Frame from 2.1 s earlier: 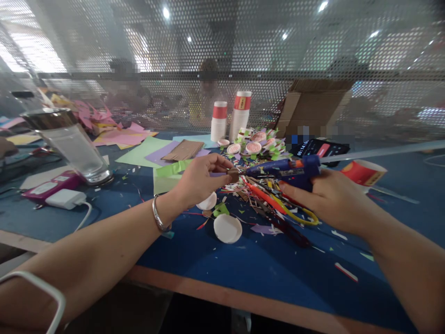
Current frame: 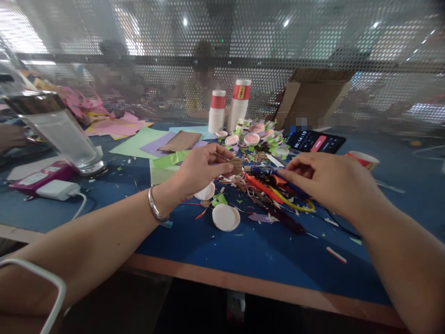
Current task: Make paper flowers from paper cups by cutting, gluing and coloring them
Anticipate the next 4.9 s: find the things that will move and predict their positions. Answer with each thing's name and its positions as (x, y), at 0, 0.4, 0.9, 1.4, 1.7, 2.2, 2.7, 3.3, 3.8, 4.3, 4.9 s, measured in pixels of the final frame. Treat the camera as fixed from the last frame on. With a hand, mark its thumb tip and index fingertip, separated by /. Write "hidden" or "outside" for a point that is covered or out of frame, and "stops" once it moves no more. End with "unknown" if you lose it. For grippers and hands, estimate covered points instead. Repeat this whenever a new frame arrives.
small brown cardboard piece: (236, 166) (236, 167) (239, 168) (239, 168) (243, 172) (245, 175) (247, 179) (248, 183) (250, 185) (250, 187) (253, 187)
purple paper strip: (262, 218) (261, 218) (261, 223) (265, 203) (263, 178) (262, 176) (258, 180) (255, 184) (255, 187) (254, 189) (246, 186)
left hand: (233, 166)/(232, 160) (233, 168)/(232, 161) (236, 170)/(235, 163) (238, 169)/(237, 163) (241, 173)/(238, 168) (247, 181)/(242, 174) (247, 183)/(242, 175) (250, 185)/(245, 178) (253, 187)/(246, 180) (253, 189)/(248, 182) (253, 178)/(248, 189)
right hand: (276, 174)/(288, 180) (255, 226)/(256, 218) (255, 226)/(264, 223) (257, 200)/(256, 199) (265, 174)/(271, 174) (264, 169)/(270, 173) (259, 176)/(269, 174) (252, 188)/(259, 184) (251, 187)/(255, 186) (252, 190)/(253, 190) (254, 187)/(257, 189)

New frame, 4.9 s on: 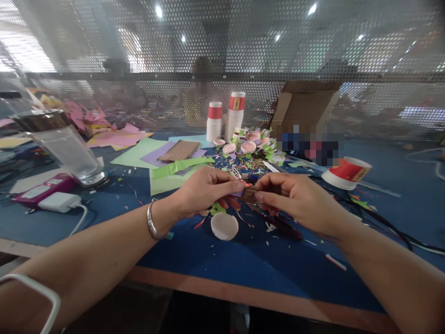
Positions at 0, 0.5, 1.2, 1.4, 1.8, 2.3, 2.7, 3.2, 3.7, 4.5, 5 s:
small brown cardboard piece: (250, 195) (254, 191) (255, 187) (252, 188) (251, 187) (250, 187) (249, 189) (247, 190) (244, 194) (253, 182) (252, 186)
purple paper strip: (243, 194) (246, 191) (244, 186) (242, 185) (241, 183) (241, 183) (249, 190) (245, 188) (242, 192) (247, 179) (245, 183)
white paper cup bottom: (225, 226) (225, 226) (225, 226) (225, 226) (225, 226) (225, 226) (225, 226) (225, 226) (225, 226) (233, 227) (235, 213)
left hand: (249, 187)/(245, 197) (250, 185)/(253, 191) (259, 199)/(252, 185) (260, 198)/(247, 185) (257, 197)/(247, 185) (260, 196)/(245, 184) (253, 199)/(244, 177) (253, 196)/(243, 169) (248, 197)/(243, 167) (225, 224)/(227, 214) (231, 204)/(232, 201)
right hand: (251, 195)/(253, 197) (254, 190)/(258, 193) (255, 189)/(260, 191) (252, 190)/(258, 194) (250, 190)/(256, 195) (251, 190)/(255, 195) (257, 180)/(258, 196) (251, 190)/(252, 190) (247, 196)/(250, 187) (256, 193)/(260, 172) (254, 196)/(258, 175)

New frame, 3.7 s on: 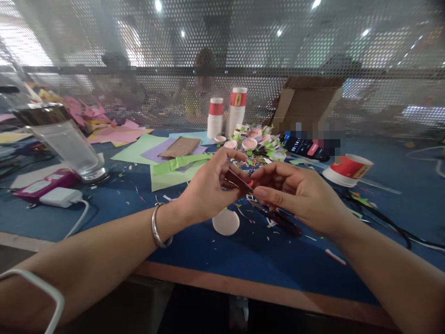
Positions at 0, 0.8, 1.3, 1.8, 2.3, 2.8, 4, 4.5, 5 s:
small brown cardboard piece: (246, 189) (255, 178) (254, 182) (250, 199) (245, 210) (240, 202) (236, 215) (233, 202) (212, 162)
purple paper strip: (243, 187) (248, 174) (247, 178) (243, 198) (238, 210) (233, 200) (229, 216) (226, 202) (206, 167)
white paper cup bottom: (226, 222) (234, 222) (236, 209) (238, 205) (237, 217) (235, 207) (239, 219) (236, 203) (213, 161)
left hand: (250, 193)/(244, 163) (226, 219)/(228, 210) (232, 199)/(233, 197) (246, 185)/(240, 187) (250, 196)/(241, 194) (246, 188)/(238, 186) (249, 200)/(240, 195) (242, 185)/(238, 183) (211, 149)/(208, 153)
right hand: (249, 192)/(252, 183) (257, 189)/(262, 168) (255, 192)/(260, 171) (249, 206)/(248, 188) (244, 221)/(240, 198) (250, 204)/(246, 196) (246, 205)/(240, 197) (246, 194)/(245, 189) (242, 193)/(240, 192)

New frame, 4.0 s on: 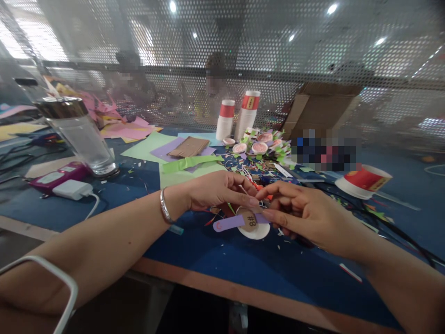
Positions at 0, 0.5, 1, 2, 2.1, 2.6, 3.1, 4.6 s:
small brown cardboard piece: (249, 220) (246, 206) (224, 163) (233, 177) (235, 180) (233, 180) (235, 188) (244, 185)
purple paper strip: (241, 221) (239, 206) (218, 168) (226, 180) (229, 182) (227, 184) (230, 190) (238, 189)
white paper cup bottom: (253, 225) (250, 208) (226, 164) (236, 178) (237, 181) (236, 180) (237, 189) (247, 186)
white paper cup bottom: hidden (213, 198) (213, 198) (251, 226) (253, 223) (243, 214) (252, 200) (284, 248)
left hand: (264, 206)/(254, 200) (257, 190)/(251, 187) (224, 150)/(221, 155) (233, 162)/(230, 166) (235, 165)/(232, 169) (234, 166)/(232, 169) (240, 172)/(237, 178) (244, 169)/(242, 174)
right hand: (261, 211)/(253, 202) (262, 200)/(259, 195) (255, 198)/(252, 197) (260, 228)/(269, 231) (257, 215)/(262, 220) (238, 218)/(247, 208) (255, 207)/(258, 197) (280, 257)/(273, 225)

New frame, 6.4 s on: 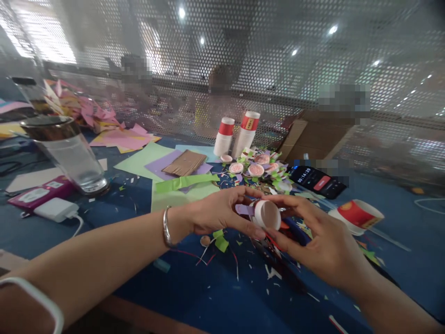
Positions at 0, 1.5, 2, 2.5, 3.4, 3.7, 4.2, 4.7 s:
purple paper strip: (245, 210) (243, 222) (244, 225) (243, 228) (243, 232) (242, 231) stops
white paper cup bottom: (256, 212) (247, 210) (250, 209) (248, 208) (250, 205) (249, 206) (248, 204) (246, 204)
white paper cup bottom: (268, 216) (258, 215) (261, 213) (258, 215) (259, 214) (258, 214) (255, 213) (252, 214)
left hand: (267, 239)/(271, 203) (258, 233)/(251, 210) (261, 240)/(255, 207) (263, 215)/(259, 205) (262, 210)/(254, 203) (264, 211)/(261, 199) (257, 206)/(250, 204) (252, 204)/(246, 208)
right hand: (271, 226)/(268, 201) (255, 220)/(260, 204) (258, 221)/(263, 201) (257, 223)/(262, 205) (258, 222)/(259, 204) (259, 222)/(261, 204) (258, 223)/(259, 205) (256, 224)/(253, 205)

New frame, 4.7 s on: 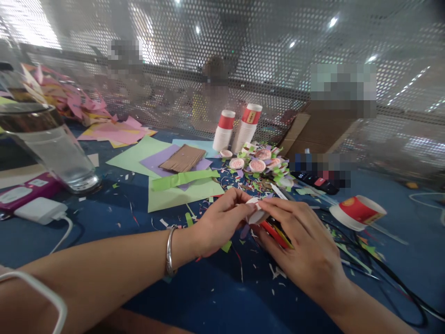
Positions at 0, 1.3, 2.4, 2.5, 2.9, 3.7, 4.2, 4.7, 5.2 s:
purple paper strip: (245, 231) (245, 234) (262, 203) (262, 203) (259, 206) (255, 211) (257, 222) (258, 216) (261, 208)
white paper cup bottom: (252, 202) (255, 209) (250, 203) (250, 203) (250, 211) (254, 223) (253, 228) (254, 225) (256, 217)
white paper cup bottom: (258, 213) (257, 222) (258, 214) (258, 214) (259, 222) (267, 228) (268, 234) (270, 232) (269, 225)
left hand: (259, 203)/(251, 207) (263, 211)/(253, 212) (261, 218)/(247, 204) (262, 219)/(248, 205) (265, 224)/(255, 206) (270, 251)/(263, 213) (273, 264)/(259, 216) (273, 257)/(256, 214) (273, 243)/(264, 215)
right hand: (262, 223)/(260, 204) (273, 224)/(263, 216) (274, 218)/(279, 211) (273, 219)/(277, 212) (271, 220)/(271, 214) (279, 220)/(271, 214) (281, 225)/(269, 220) (283, 223)/(270, 219) (283, 217)/(273, 214)

